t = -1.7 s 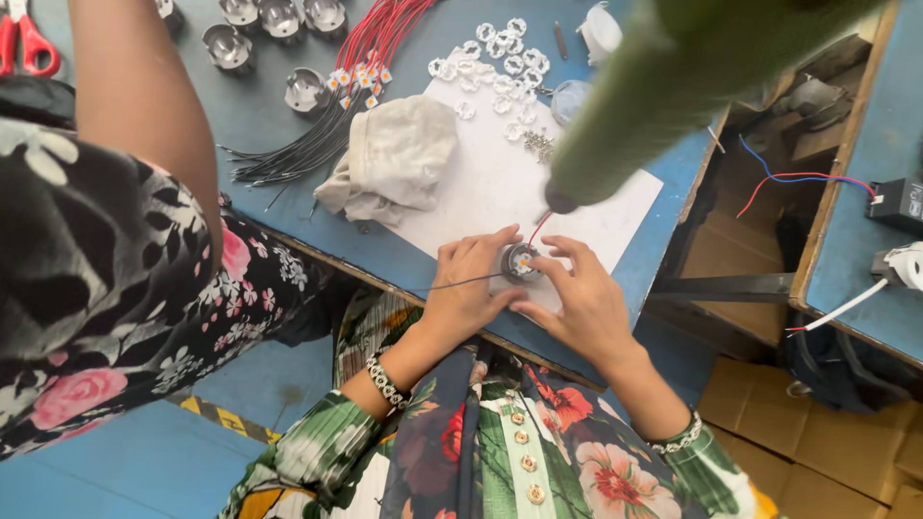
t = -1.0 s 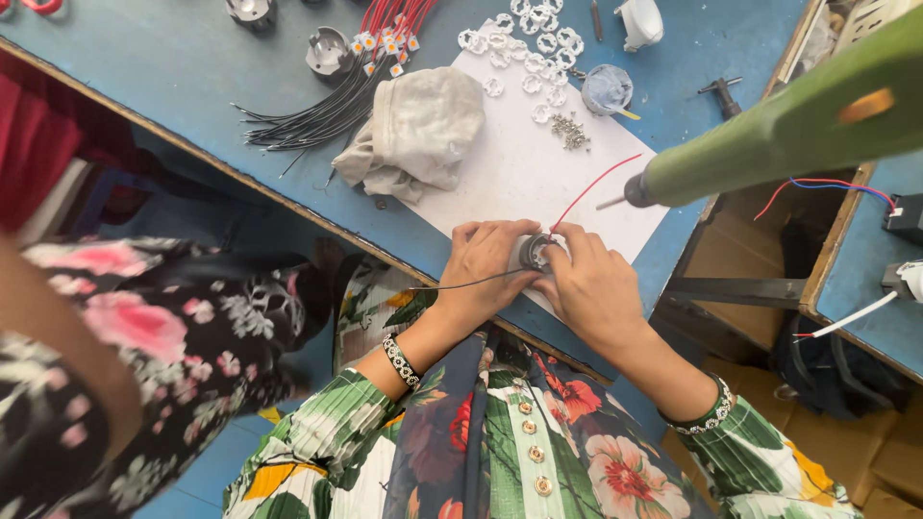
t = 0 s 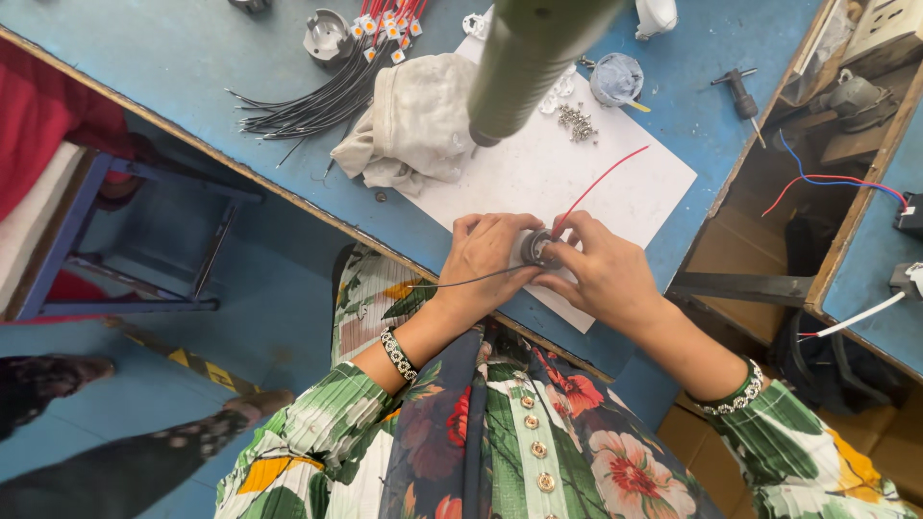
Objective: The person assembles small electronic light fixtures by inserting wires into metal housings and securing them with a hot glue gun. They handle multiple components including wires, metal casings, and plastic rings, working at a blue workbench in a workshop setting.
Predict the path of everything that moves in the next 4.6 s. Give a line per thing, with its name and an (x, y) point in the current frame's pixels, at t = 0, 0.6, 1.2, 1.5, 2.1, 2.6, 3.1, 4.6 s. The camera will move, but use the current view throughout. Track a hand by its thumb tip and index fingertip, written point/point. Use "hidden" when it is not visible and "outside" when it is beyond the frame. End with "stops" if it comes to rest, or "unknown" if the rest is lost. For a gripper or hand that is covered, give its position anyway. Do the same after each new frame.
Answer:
round metal LED housing with red and black wires: (541, 249) (542, 249) (554, 253) (557, 246) (546, 236) (545, 233) (545, 233) (533, 232)
green electric screwdriver: (531, 55) (531, 55) (782, 86) (703, 45) (782, 227) (763, 216) (752, 199) (802, 308)
left hand: (540, 273)/(537, 223) (541, 272)/(535, 225) (535, 275)/(546, 257) (534, 261)/(551, 254) (528, 253)/(538, 249) (527, 250)/(541, 242) (530, 253)/(544, 243) (535, 264)/(542, 197)
right hand: (541, 282)/(549, 252) (545, 280)/(560, 246) (859, 133)/(875, 75) (836, 53)/outside outside/(872, 185) (884, 310)/(782, 187) (885, 308)/(750, 187) outside/(879, 278)

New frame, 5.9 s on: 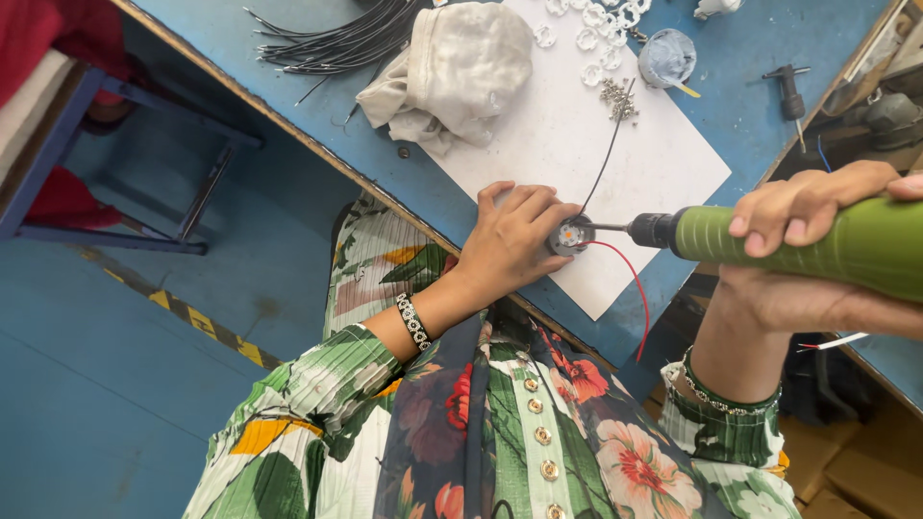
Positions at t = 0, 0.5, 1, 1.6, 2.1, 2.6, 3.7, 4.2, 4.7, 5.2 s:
round metal LED housing with red and black wires: (571, 235) (572, 235) (574, 230) (574, 230) (584, 238) (619, 263) (578, 253) stops
green electric screwdriver: (800, 242) (785, 225) (770, 214) (787, 239) (831, 302) (862, 311) (849, 344) (821, 336) (786, 312) (785, 309)
left hand: (565, 260)/(575, 210) (564, 259)/(579, 209) (569, 254)/(580, 205) (573, 266)/(576, 204) (577, 267)/(599, 213) (588, 274)/(628, 255) (572, 278)/(587, 224) stops
right hand: outside/(860, 206) outside/(842, 180) (916, 277)/(791, 175) (920, 317)/(841, 212) outside/(909, 334) outside/(879, 320) outside/(898, 318) outside/(860, 314) (916, 445)/(855, 285) (906, 441)/(817, 313)

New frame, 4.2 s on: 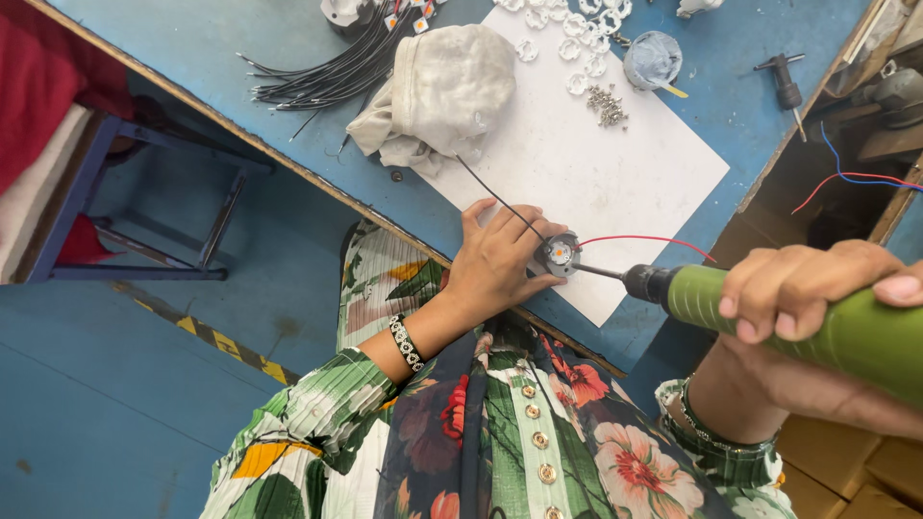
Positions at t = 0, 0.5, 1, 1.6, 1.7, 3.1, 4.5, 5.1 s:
green electric screwdriver: (800, 320) (749, 295) (744, 290) (735, 286) (725, 265) (680, 43) stops
left hand: (559, 282)/(560, 229) (559, 279)/(561, 226) (562, 281)/(561, 228) (563, 287)/(565, 231) (565, 286)/(566, 229) (538, 274)/(550, 222) (552, 290)/(556, 250) (549, 286)/(553, 246)
right hand: outside/(837, 294) (905, 426)/(830, 265) (894, 422)/(795, 297) (850, 367)/(782, 274) (744, 303)/(785, 269) (608, 235)/(591, 218) (594, 281)/(598, 273) (583, 277)/(584, 274)

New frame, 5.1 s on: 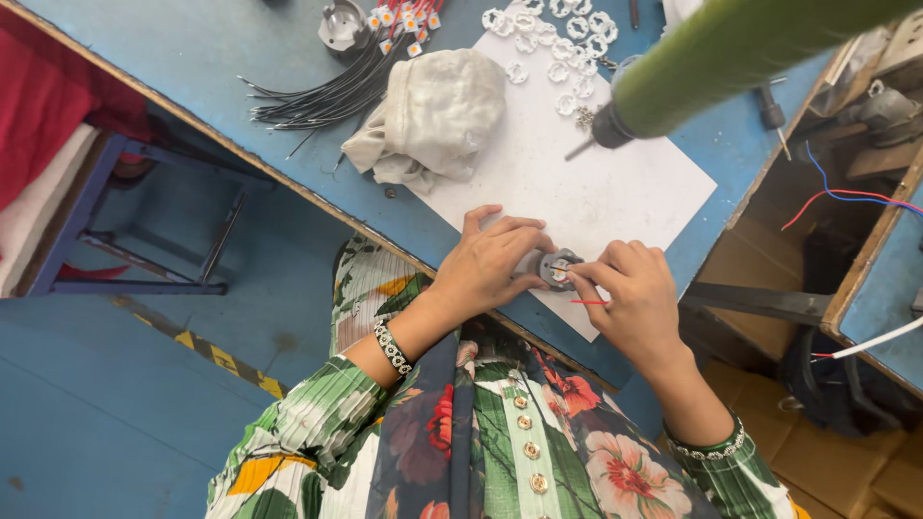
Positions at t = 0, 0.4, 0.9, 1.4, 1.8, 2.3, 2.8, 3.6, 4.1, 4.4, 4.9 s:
round metal LED housing with red and black wires: (560, 270) (553, 262) (561, 261) (564, 260) (557, 259) (562, 262) (562, 257) (565, 251) (553, 256) (546, 256) (554, 261)
left hand: (542, 286)/(546, 247) (546, 281)/(543, 241) (531, 269)/(532, 244) (495, 251)/(503, 250) (476, 255)/(480, 255) (527, 269)/(521, 256) (528, 264)/(520, 258) (457, 259)/(452, 259) (460, 268)/(451, 256) (492, 275)/(487, 255) (497, 272)/(490, 249)
right hand: (575, 277)/(575, 274) (557, 274)/(558, 259) (539, 296)/(609, 219) (545, 278)/(581, 214) (536, 274)/(577, 242) (540, 273)/(597, 259) (543, 272)/(585, 244) (550, 263)/(591, 236) (539, 273)/(561, 251) (538, 274)/(553, 250) (553, 267)/(562, 248)

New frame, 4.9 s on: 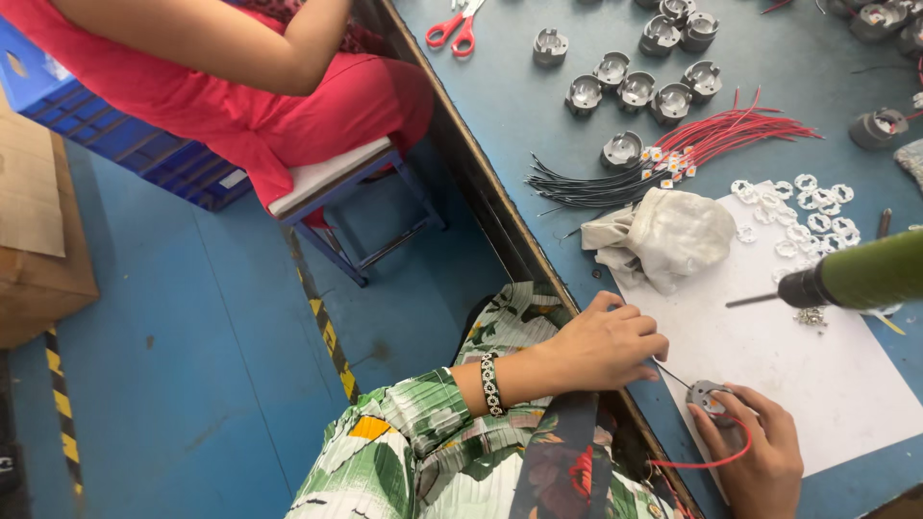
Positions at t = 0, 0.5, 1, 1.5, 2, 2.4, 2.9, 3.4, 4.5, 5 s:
left hand: (651, 381)/(655, 358) (666, 368)/(668, 370) (657, 366)/(653, 363) (692, 378)/(696, 362) (708, 383)/(712, 364) (702, 383)/(707, 363) (695, 388)/(703, 376) (713, 395)/(718, 376) (678, 415)/(705, 379) (677, 417)/(690, 380)
right hand: (698, 407)/(719, 393) (700, 414)/(724, 398) (685, 404)/(711, 385) (678, 408)/(728, 383) (695, 399)/(746, 386) (688, 403)/(741, 384) (683, 409)/(735, 394) (688, 410)/(733, 402) (774, 426)/(773, 419) (760, 435)/(756, 420)

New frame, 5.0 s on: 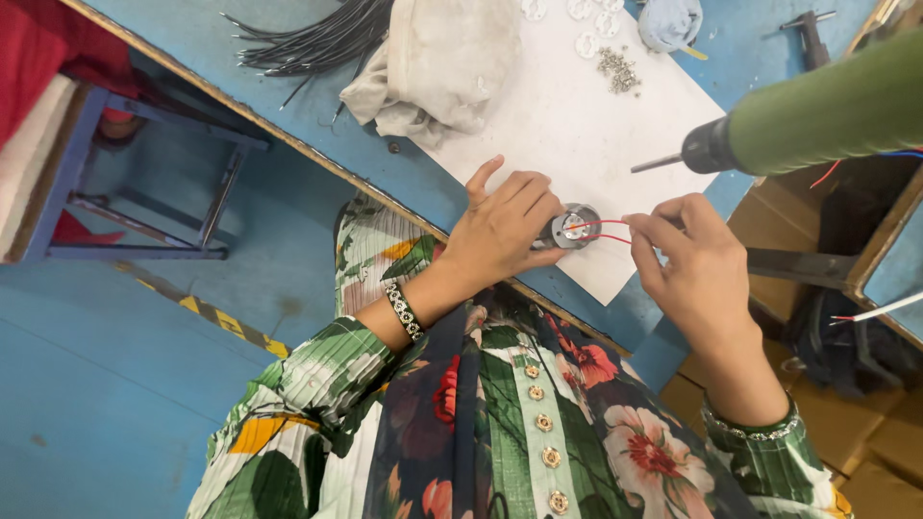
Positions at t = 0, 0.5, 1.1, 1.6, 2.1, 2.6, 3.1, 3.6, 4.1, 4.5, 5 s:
left hand: (564, 252)/(560, 212) (552, 253)/(559, 225) (559, 249)/(555, 225) (560, 247)/(556, 222) (558, 245)/(554, 223) (546, 236)/(557, 223) (535, 234)/(542, 232) (536, 234)/(529, 223) (470, 216)/(460, 208) (428, 219)/(417, 208) (416, 219)/(407, 213)
right hand: (637, 233)/(630, 221) (637, 233)/(630, 219) (607, 252)/(612, 232) (619, 217)/(622, 212) (597, 229)/(602, 220) (595, 228)/(598, 217) (585, 233)/(594, 224) (547, 254)/(593, 207) (556, 235)/(598, 200) (558, 235)/(581, 219) (559, 240)/(570, 227)

